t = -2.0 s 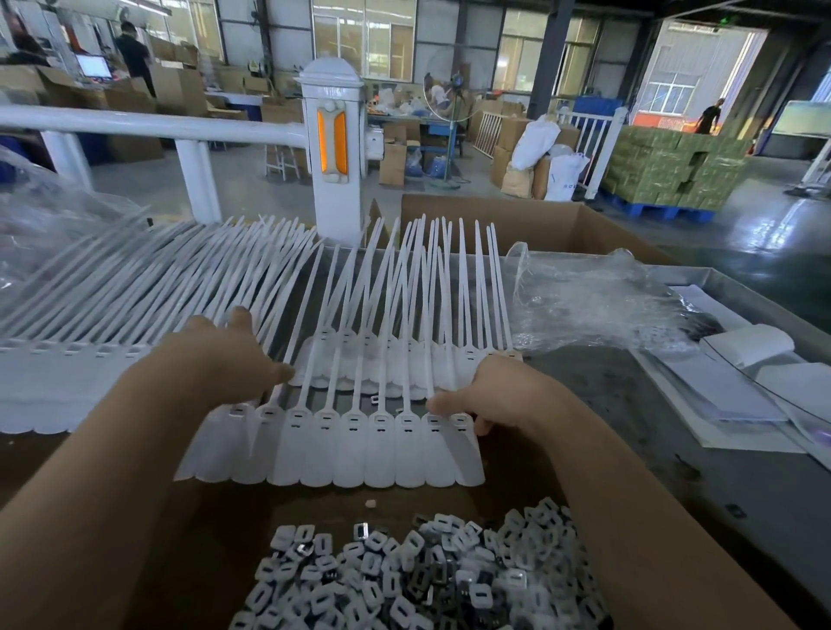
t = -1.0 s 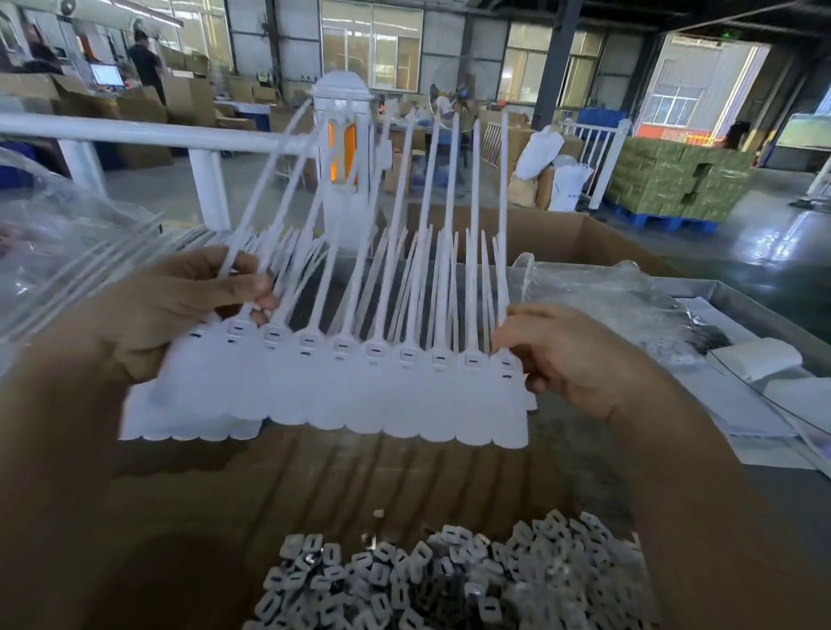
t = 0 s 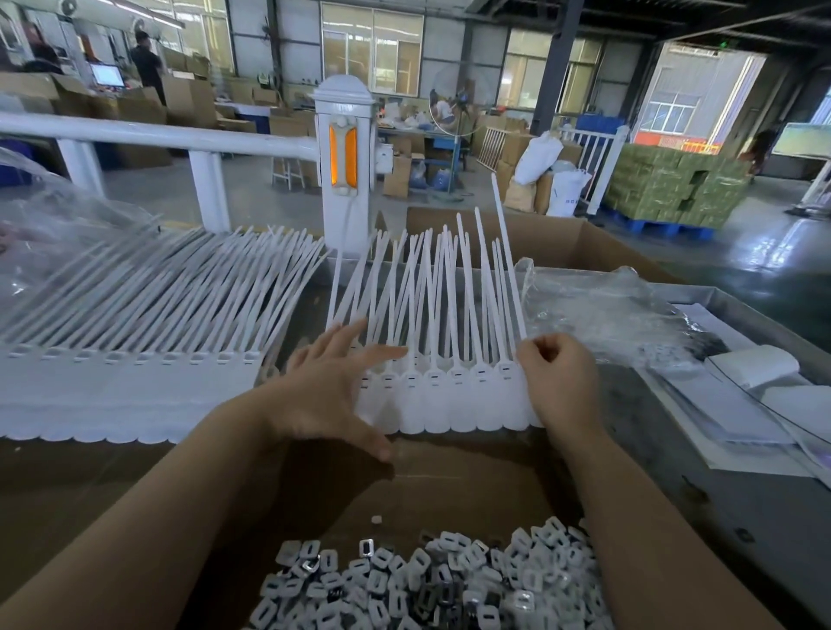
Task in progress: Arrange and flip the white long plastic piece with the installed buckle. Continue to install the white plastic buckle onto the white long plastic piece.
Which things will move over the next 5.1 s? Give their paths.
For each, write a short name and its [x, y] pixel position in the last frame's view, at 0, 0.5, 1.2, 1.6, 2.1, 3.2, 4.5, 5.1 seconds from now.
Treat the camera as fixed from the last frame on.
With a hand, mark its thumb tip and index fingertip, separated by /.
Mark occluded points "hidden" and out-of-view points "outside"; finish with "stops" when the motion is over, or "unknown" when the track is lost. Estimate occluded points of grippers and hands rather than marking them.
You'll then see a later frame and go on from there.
white plastic seal tie strip: [418, 369] [425, 362] [423, 353] [424, 355] [418, 352] [413, 372] stops
white plastic seal tie strip: [140, 351] [140, 351] [140, 351] [140, 351] [140, 351] [145, 321] [436, 438] [413, 444]
left hand: [395, 456]/[407, 342] [401, 441]/[407, 355] [399, 406]/[404, 341] [405, 398]/[410, 342] [394, 383]/[386, 328] [284, 266]/[261, 257] [429, 460]/[424, 371] [395, 404]/[421, 381]
right hand: [523, 341]/[521, 347] [527, 334]/[531, 341] [522, 335]/[522, 338] [457, 357]/[472, 318] [435, 389]/[417, 354] [436, 382]/[418, 356] [520, 405]/[542, 427] [368, 512]/[356, 512]

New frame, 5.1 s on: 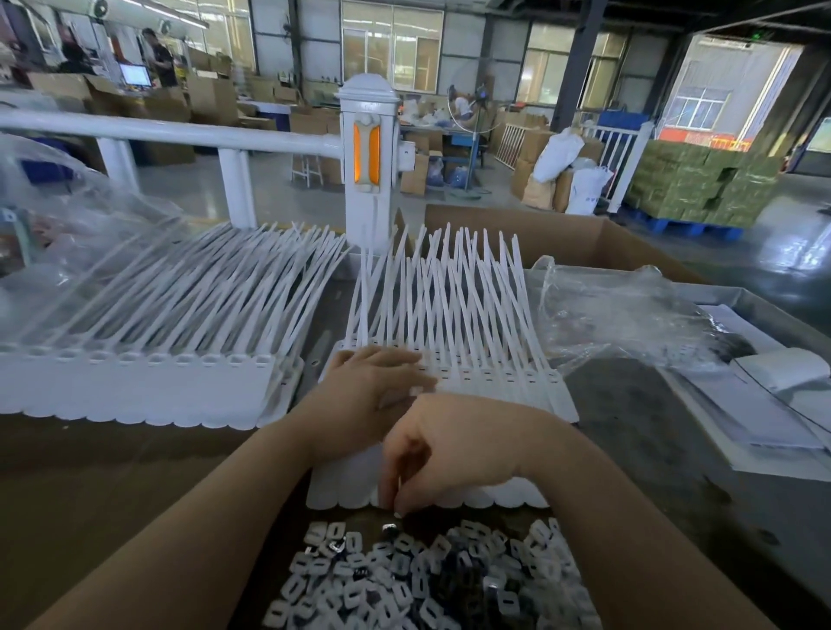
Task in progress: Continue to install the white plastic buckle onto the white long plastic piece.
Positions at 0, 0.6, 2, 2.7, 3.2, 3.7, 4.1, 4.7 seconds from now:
small square metal insert: [390, 529] hidden hidden [402, 391] [379, 422] [384, 419] [385, 402] hidden
left hand: [416, 396]/[441, 375] [416, 402]/[435, 386] [408, 389]/[415, 397] [402, 401]/[403, 399] [381, 436]/[370, 434] [393, 430]/[385, 427] [389, 404]/[383, 414] [355, 412]/[347, 418]
right hand: [391, 499]/[378, 498] [392, 515]/[376, 506] [387, 440]/[382, 446] [396, 397]/[403, 387] [379, 467]/[383, 453] [385, 421]/[390, 419] [380, 408]/[390, 403] [388, 425]/[387, 423]

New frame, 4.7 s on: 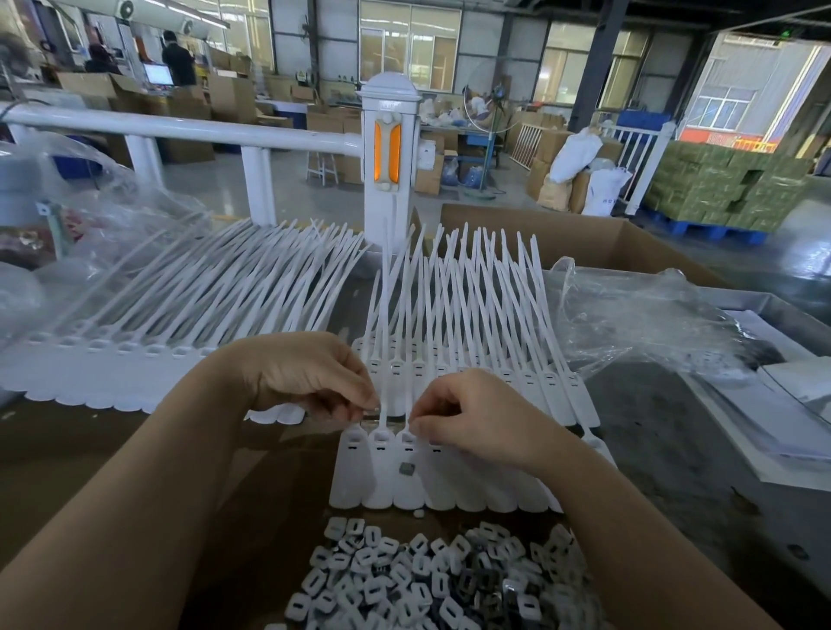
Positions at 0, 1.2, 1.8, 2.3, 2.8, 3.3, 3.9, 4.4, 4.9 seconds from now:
white plastic seal tie strip: [457, 439] [457, 439] [477, 440] [472, 436] [470, 399] [461, 410] [459, 423] stops
small square metal insert: [406, 469] [406, 469] [406, 469] [406, 469] [406, 469] [406, 469] [396, 447] [389, 468] [381, 491]
left hand: [377, 407]/[369, 413] [360, 400]/[341, 416] [363, 426]/[355, 412] [354, 416]/[370, 397] [348, 384]/[357, 368] [352, 383]/[349, 379] [355, 401]/[348, 397] stops
right hand: [409, 422]/[407, 419] [438, 387]/[438, 394] [583, 409]/[589, 418] [574, 422]/[597, 431] [565, 384]/[575, 387] [558, 400]/[563, 409] [382, 462]/[386, 429] [394, 443]/[393, 446] [371, 489]/[375, 475]

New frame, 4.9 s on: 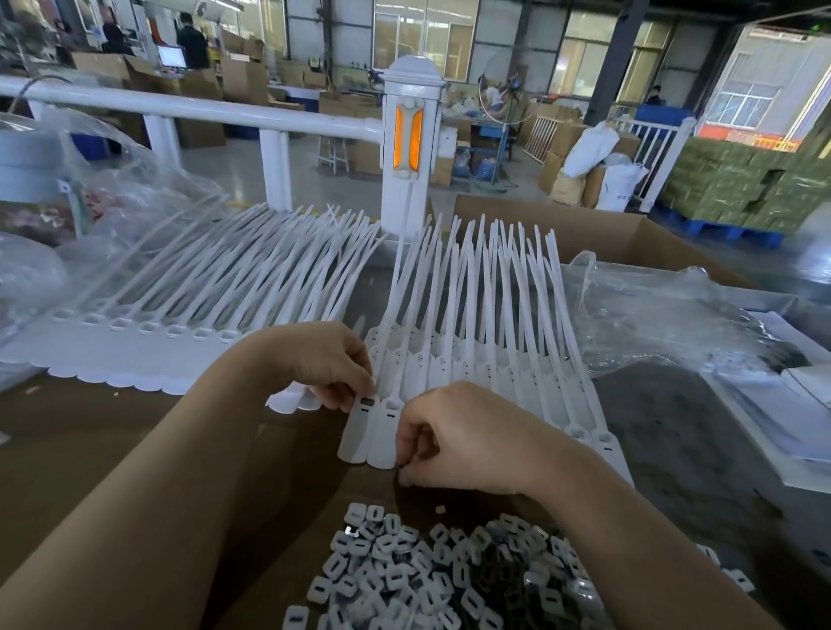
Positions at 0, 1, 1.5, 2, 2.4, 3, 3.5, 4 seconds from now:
small white plastic buckle: hidden [362, 519] [407, 376] [378, 389] [370, 405] [370, 405] hidden hidden
left hand: [374, 391]/[368, 386] [375, 391]/[368, 387] [412, 369]/[411, 380] [377, 379]/[378, 384] [370, 392]/[364, 400] [371, 402]/[364, 398] stops
right hand: [392, 476]/[395, 462] [366, 512]/[349, 507] [411, 377]/[408, 368] [398, 405]/[407, 403] [398, 412]/[405, 417] [399, 416]/[403, 418] [392, 496]/[386, 484] [365, 493]/[348, 489]

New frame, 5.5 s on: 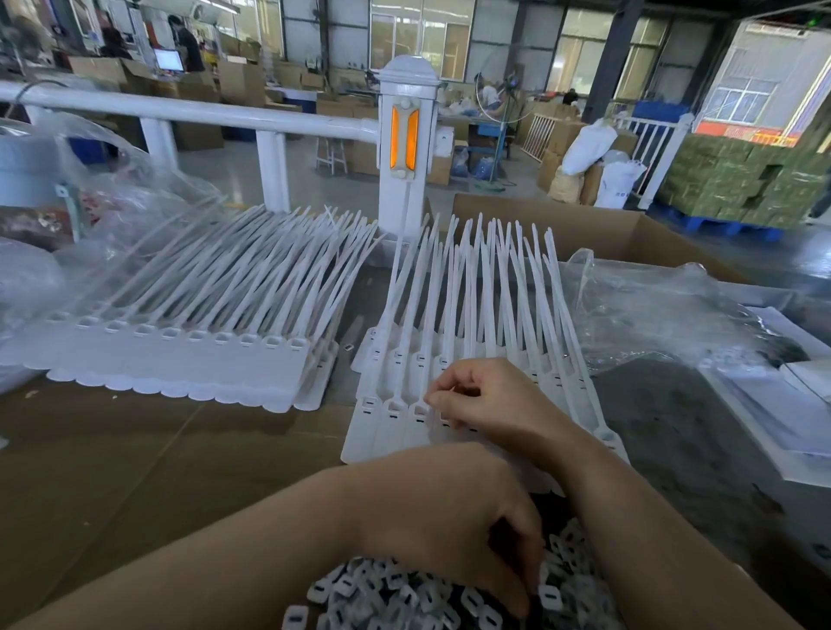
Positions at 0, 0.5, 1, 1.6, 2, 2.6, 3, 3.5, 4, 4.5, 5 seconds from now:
small square metal insert: hidden hidden hidden [451, 385] [446, 378] [427, 379] [398, 404] stops
right hand: [430, 395]/[425, 404] [430, 396]/[426, 401] [442, 380]/[434, 386] [451, 378]/[447, 385] [450, 366]/[441, 375] [428, 371]/[426, 377] [436, 375]/[429, 377] [434, 379]/[428, 382] [433, 381]/[427, 386] [406, 419]/[400, 417] [377, 488]/[374, 471]

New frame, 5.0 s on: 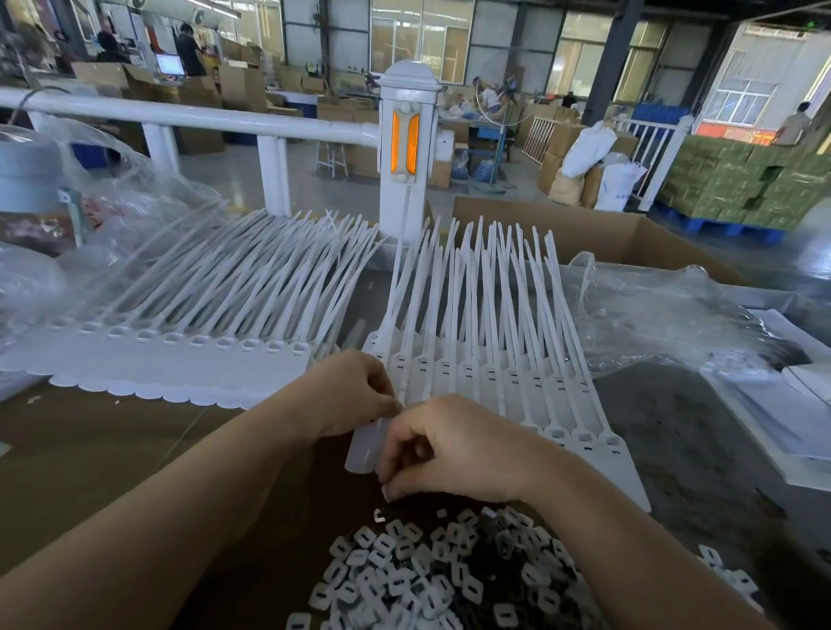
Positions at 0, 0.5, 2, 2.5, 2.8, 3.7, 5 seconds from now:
small white plastic buckle: [387, 492] [407, 440] [429, 463] [429, 463] [429, 463] [429, 463] hidden
left hand: [400, 404]/[392, 404] [405, 390]/[399, 396] [426, 402]/[425, 374] [427, 385]/[423, 393] [398, 395]/[393, 403] [405, 411]/[392, 406] [405, 408]/[390, 406]
right hand: [378, 494]/[375, 477] [401, 444]/[408, 439] [435, 393]/[431, 397] [431, 397]/[429, 401] [438, 393]/[437, 398] [420, 454]/[415, 443] [422, 443]/[417, 449]

